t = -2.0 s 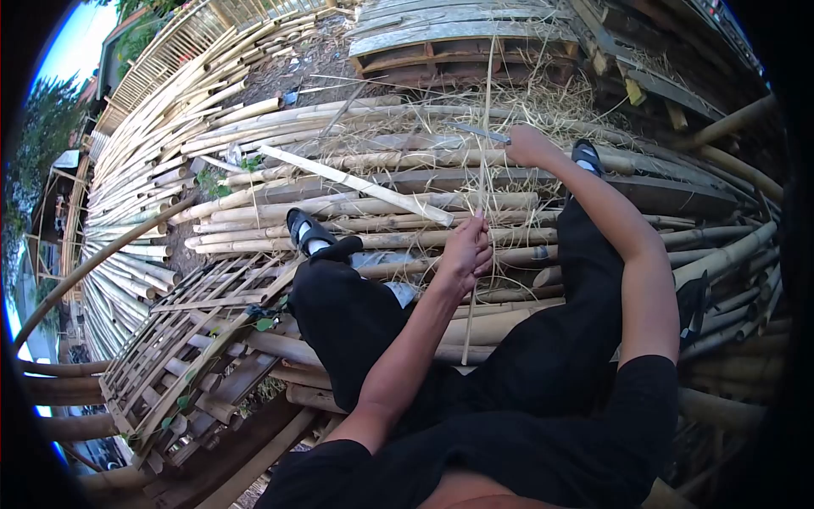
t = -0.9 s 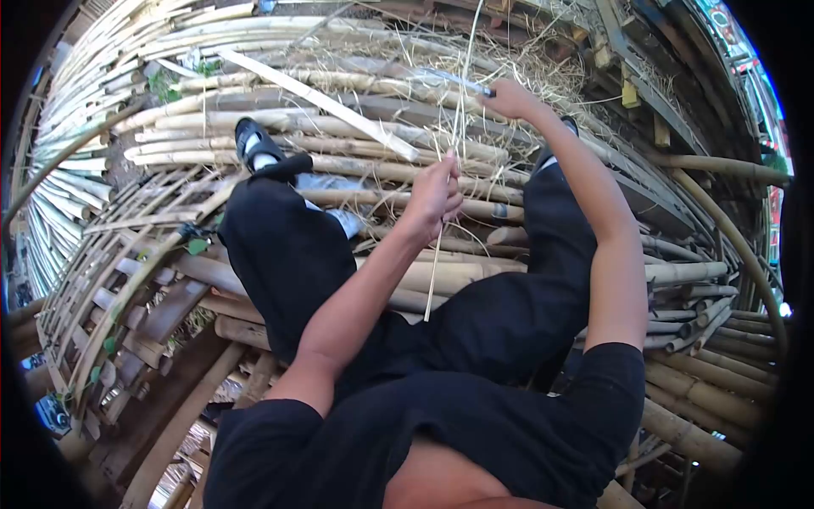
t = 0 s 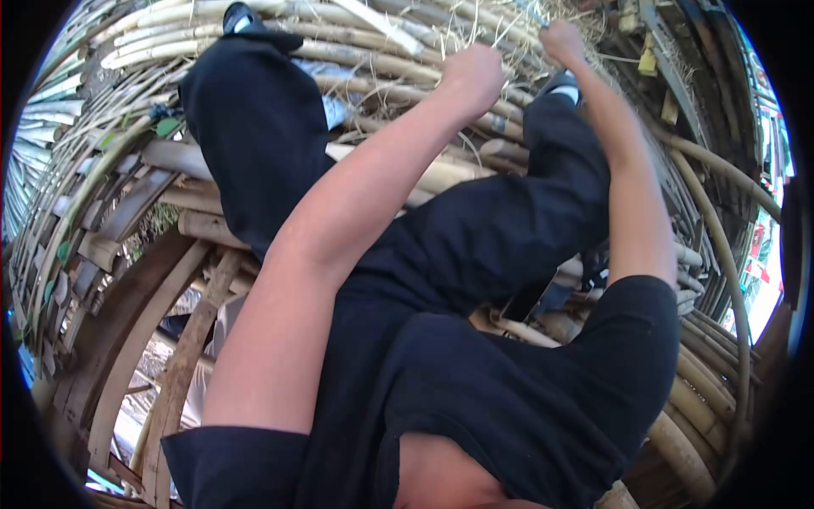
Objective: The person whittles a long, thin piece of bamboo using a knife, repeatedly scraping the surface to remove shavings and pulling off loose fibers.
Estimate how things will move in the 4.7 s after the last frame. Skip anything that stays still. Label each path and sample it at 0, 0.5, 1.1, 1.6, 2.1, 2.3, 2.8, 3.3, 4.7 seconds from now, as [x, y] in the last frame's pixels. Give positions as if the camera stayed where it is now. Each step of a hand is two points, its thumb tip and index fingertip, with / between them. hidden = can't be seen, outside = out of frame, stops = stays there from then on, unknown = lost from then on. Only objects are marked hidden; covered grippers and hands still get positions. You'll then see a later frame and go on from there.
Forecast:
long thin bamboo strip: [502, 36] [493, 37] [479, 39] [513, 20] [512, 25] [494, 22] [494, 28] [441, 55] [448, 67]
knife with black handle: [539, 18] [527, 8] outside outside outside outside outside [478, 28] [459, 71]

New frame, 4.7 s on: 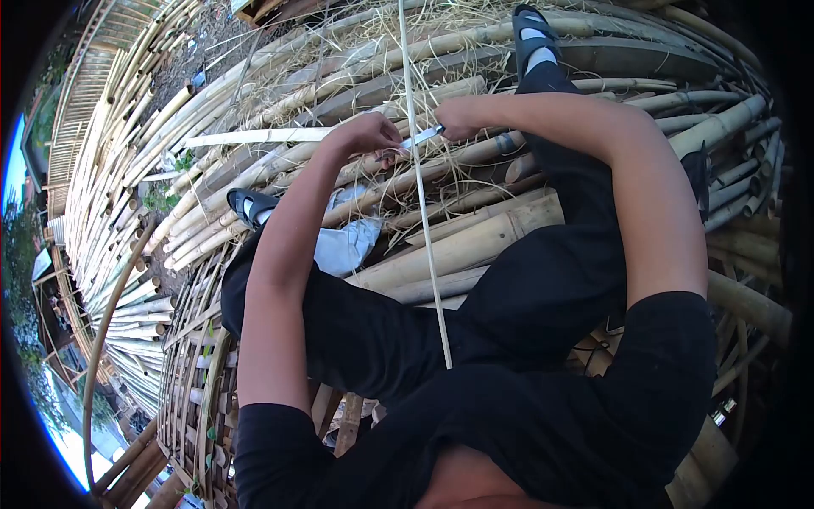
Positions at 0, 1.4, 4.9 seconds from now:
left hand: [402, 146]/[399, 147] [422, 169]/[428, 196] unknown

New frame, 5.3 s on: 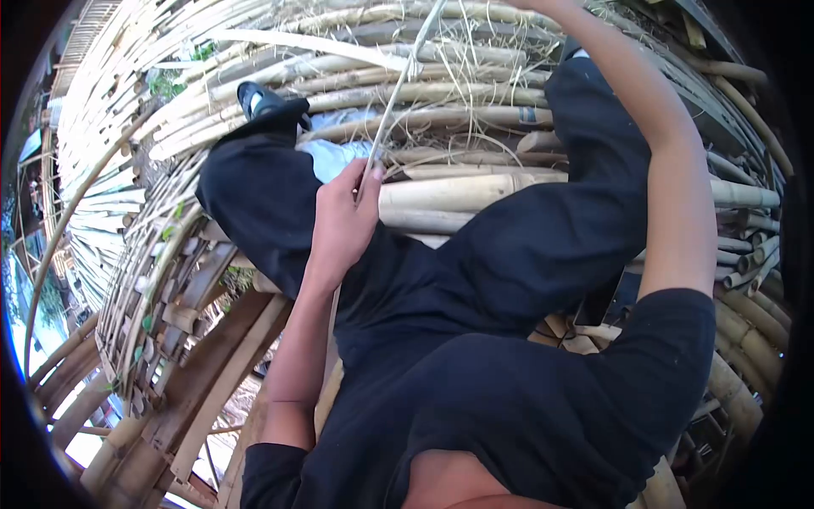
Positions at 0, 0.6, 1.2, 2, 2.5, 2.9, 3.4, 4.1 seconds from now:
long thin bamboo strip: hidden [428, 73] [431, 95] [422, 113] [422, 169] [435, 160] [418, 159] [344, 105]
knife with black handle: hidden outside [464, 4] outside outside outside [569, 6] [564, 2]

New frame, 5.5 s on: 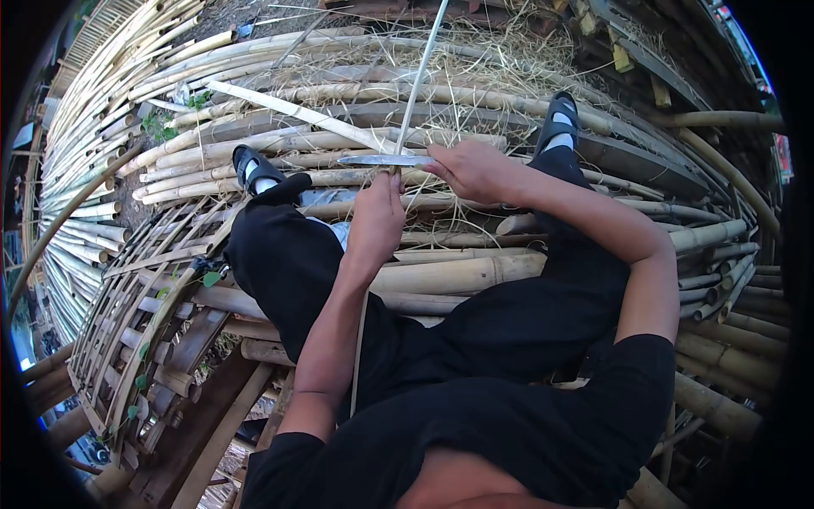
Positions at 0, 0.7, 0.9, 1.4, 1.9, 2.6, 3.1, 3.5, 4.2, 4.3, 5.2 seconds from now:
long thin bamboo strip: [393, 176] [401, 203] [413, 200] [409, 166] [413, 171] [434, 217] [416, 214] [397, 223] [392, 193] [392, 174] [400, 180]
knife with black handle: [407, 160] [499, 83] [504, 84] [469, 92] [438, 133] [545, 78] [484, 107] [622, 61] [483, 93] [487, 95] [420, 165]
left hand: [398, 174]/[397, 184] [399, 210]/[398, 222] [416, 208]/[413, 215] [420, 167]/[417, 169] [417, 173]/[415, 181] [429, 232]/[423, 239] [414, 223]/[409, 234] [395, 238]/[393, 250] [394, 191]/[404, 197] [393, 184]/[404, 187] [406, 183]/[411, 190]
right hand: [428, 164]/[444, 158] [504, 89]/[515, 94] [512, 88]/[523, 101] [489, 98]/[499, 107] [458, 134]/[471, 136] [553, 77]/[564, 89] [500, 107]/[506, 121] [618, 72]/[621, 82] [499, 94]/[507, 107] [498, 100]/[507, 114] [441, 168]/[455, 164]

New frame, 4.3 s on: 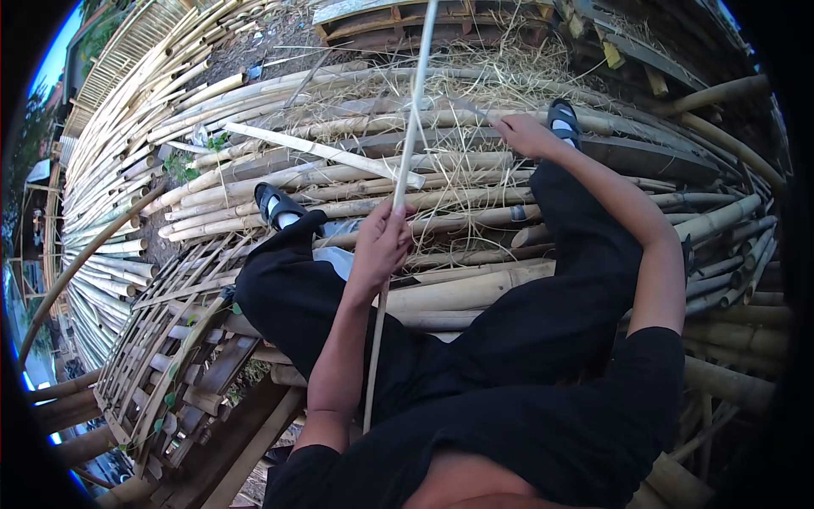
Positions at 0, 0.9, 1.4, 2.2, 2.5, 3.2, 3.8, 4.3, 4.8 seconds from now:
long thin bamboo strip: [399, 197] [409, 203] [408, 210] [408, 209] [424, 218] [438, 232] [420, 214] [433, 214] [429, 214]
knife with black handle: [483, 113] [426, 187] [510, 95] [431, 172] [480, 104] [537, 70] [499, 97] [483, 110] [554, 61]
left hand: [401, 207]/[413, 209] [414, 205]/[420, 211] [412, 220]/[417, 222] [412, 213]/[415, 222] [426, 222]/[429, 230] [430, 248]/[428, 254] [418, 229]/[421, 235] [430, 228]/[428, 235] [426, 231]/[422, 238]
right hand: [494, 116]/[505, 128] [445, 187]/[459, 183] [509, 104]/[515, 109] [449, 162]/[461, 157] [493, 104]/[505, 109] [540, 79]/[550, 83] [505, 98]/[512, 119] [500, 108]/[509, 109] [566, 73]/[567, 79]

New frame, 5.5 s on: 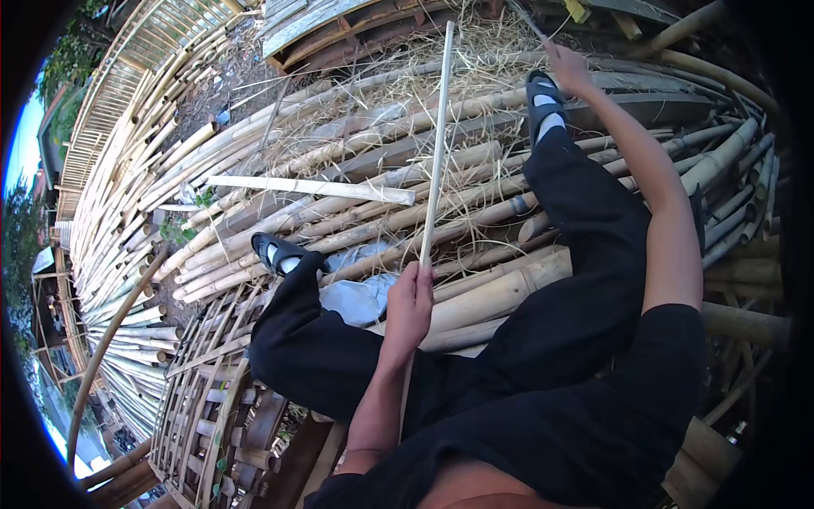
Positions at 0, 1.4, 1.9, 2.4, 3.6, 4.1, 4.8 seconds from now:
long thin bamboo strip: [426, 248] [431, 166] [305, 114] [444, 118] [405, 171] [407, 173] [412, 182]
knife with black handle: [537, 31] [494, 87] [457, 128] [446, 76] [450, 169] [428, 199] [447, 159]
left hand: [425, 265]/[427, 278] [434, 174]/[424, 188] [302, 111]/[296, 98] [470, 257]/[472, 241] [414, 213]/[432, 219] [417, 214]/[430, 216] [424, 226]/[434, 231]
right hand: [543, 48]/[545, 48] [500, 103]/[500, 95] [470, 144]/[468, 139] [430, 104]/[430, 118] [442, 169]/[457, 181] [441, 200]/[458, 196] [475, 149]/[473, 141]

